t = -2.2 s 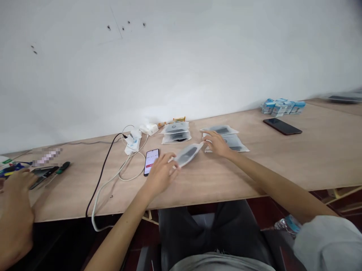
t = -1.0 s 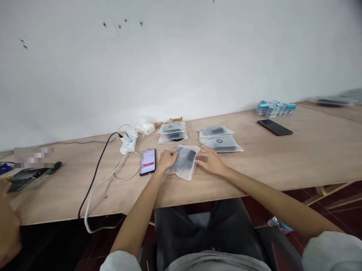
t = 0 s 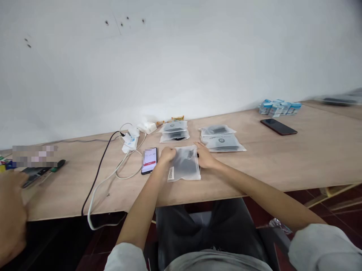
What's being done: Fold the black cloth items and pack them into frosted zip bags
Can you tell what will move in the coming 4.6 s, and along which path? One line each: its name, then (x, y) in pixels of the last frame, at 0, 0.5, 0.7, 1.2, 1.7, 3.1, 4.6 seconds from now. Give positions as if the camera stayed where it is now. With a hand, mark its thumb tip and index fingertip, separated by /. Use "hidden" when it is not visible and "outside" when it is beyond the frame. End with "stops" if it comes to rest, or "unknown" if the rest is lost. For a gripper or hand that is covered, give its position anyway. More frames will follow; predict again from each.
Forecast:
frosted zip bag with white label: (185, 163) (176, 161) (171, 158) (170, 161) stops
black cloth item: (187, 163) (224, 161) (224, 161) (224, 159) (212, 168) (221, 159) (220, 156)
left hand: (175, 151)/(176, 155) (169, 147)/(164, 145) (180, 158)/(175, 157) (181, 157)/(177, 155) (214, 182)/(206, 172) (199, 154)/(196, 150) (195, 146)/(192, 144)
right hand: (189, 159)/(188, 154) (230, 155)/(230, 154) (229, 159)/(239, 164) (229, 148)/(230, 153) (225, 168)/(226, 166) (231, 149)/(230, 145) (235, 142)/(237, 141)

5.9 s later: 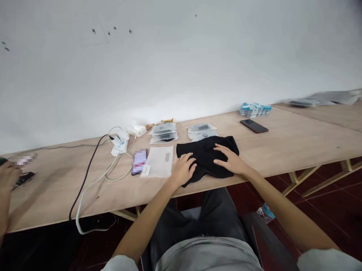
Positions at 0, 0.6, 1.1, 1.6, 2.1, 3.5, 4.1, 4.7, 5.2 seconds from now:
black cloth item: (207, 157) (205, 155) (205, 156) (204, 159) (198, 157) (206, 158) (207, 157) (200, 159) (193, 160)
left hand: (196, 166)/(196, 161) (183, 163)/(182, 165) (186, 174)/(184, 168) (181, 167)/(180, 168) (179, 153)/(174, 154) (193, 152)/(193, 152) (192, 159)/(186, 164) (199, 156)/(197, 152) (174, 167)/(169, 165)
right hand: (214, 163)/(212, 153) (223, 156)/(225, 159) (227, 170)/(221, 163) (231, 160)/(231, 162) (217, 150)/(215, 147) (224, 152)/(220, 147) (200, 160)/(196, 156) (222, 152)/(219, 149) (194, 165)/(194, 164)

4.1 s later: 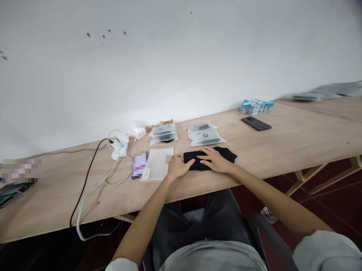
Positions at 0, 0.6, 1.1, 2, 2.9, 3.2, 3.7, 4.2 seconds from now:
frosted zip bag with white label: (158, 163) (158, 163) (158, 162) (181, 156) (178, 154) (180, 157) (181, 156) (176, 154)
black cloth item: (208, 158) (201, 160) (194, 162) (226, 159) (219, 164) (213, 162) (208, 157) (188, 168)
left hand: (193, 161)/(187, 166) (200, 158)/(198, 154) (175, 169)/(170, 167) (174, 165)/(177, 165) (169, 163)/(171, 166) (171, 163)/(172, 166) (172, 163)/(172, 164) (175, 161)/(174, 162)
right hand: (201, 161)/(197, 157) (224, 152)/(221, 150) (196, 167)/(195, 166) (201, 165)/(196, 161) (220, 169)/(216, 160) (220, 174)/(213, 157) (217, 161)/(204, 153) (196, 167)/(183, 164)

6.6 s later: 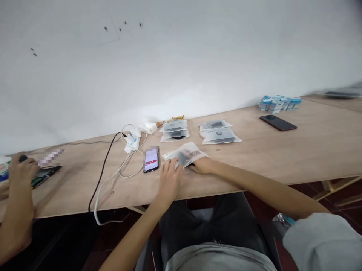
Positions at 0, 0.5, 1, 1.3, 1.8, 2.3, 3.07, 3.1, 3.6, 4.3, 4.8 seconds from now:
frosted zip bag with white label: (186, 156) (185, 159) (185, 159) (186, 156) (187, 156) (188, 154) (192, 156) stops
black cloth item: (187, 158) (189, 160) (190, 159) (191, 157) (192, 157) (192, 154) (193, 158) stops
left hand: (182, 170)/(183, 169) (176, 177)/(180, 174) (181, 177)/(184, 173) (180, 169)/(185, 168) (170, 149)/(174, 151) (170, 149)/(172, 150) (170, 155)/(173, 154) (170, 154)/(172, 153) (173, 153)/(176, 153) stops
right hand: (188, 168)/(181, 157) (202, 175)/(197, 171) (203, 171)/(199, 167) (201, 170)/(198, 165) (194, 150)/(195, 149) (195, 147)/(194, 150) (186, 151)/(183, 154) (186, 151)/(183, 154) (190, 150)/(186, 155) (186, 151)/(181, 154) (184, 153)/(181, 154)

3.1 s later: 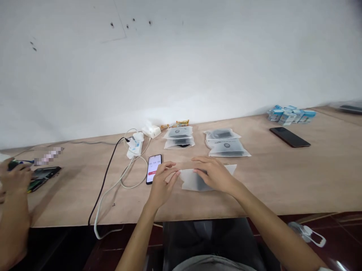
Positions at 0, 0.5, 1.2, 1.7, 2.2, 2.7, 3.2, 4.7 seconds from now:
frosted zip bag with white label: (203, 178) (204, 179) (205, 179) (206, 179) (198, 176) (194, 161) (195, 173) (221, 135)
black cloth item: (204, 181) (206, 182) (207, 182) (207, 182) (203, 177) (196, 161) (196, 173) (222, 135)
left hand: (178, 173)/(180, 171) (182, 171)/(184, 171) (185, 171)/(187, 170) (184, 171)/(185, 172) (174, 168)/(176, 169) (169, 170)/(171, 169) (175, 180)/(176, 182) (194, 172)/(194, 165)
right hand: (195, 169)/(191, 171) (199, 170)/(195, 174) (196, 171)/(189, 173) (194, 172)/(190, 173) (203, 167)/(201, 170) (220, 161)/(217, 163) (214, 173)/(213, 177) (217, 146)/(220, 136)

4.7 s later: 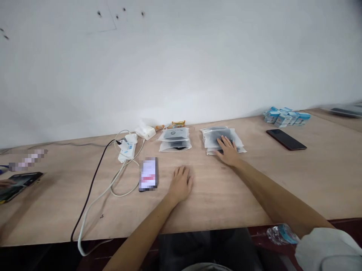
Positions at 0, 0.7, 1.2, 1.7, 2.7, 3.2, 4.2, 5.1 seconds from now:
frosted zip bag with round logo: (174, 134) (172, 136) (179, 163) (196, 175) (194, 170) (197, 183) (195, 182) (172, 174)
left hand: (191, 177)/(191, 170) (187, 183)/(188, 176) (186, 182)/(189, 171) (198, 180)/(200, 181) (173, 177)/(174, 175) (190, 175)/(189, 169) (180, 164)/(182, 171) (170, 168)/(168, 165)
right hand: (215, 150)/(218, 139) (184, 143)/(183, 144) (197, 171)/(194, 174) (219, 179)/(215, 178) (218, 165)/(210, 165) (215, 167)/(211, 167) unknown

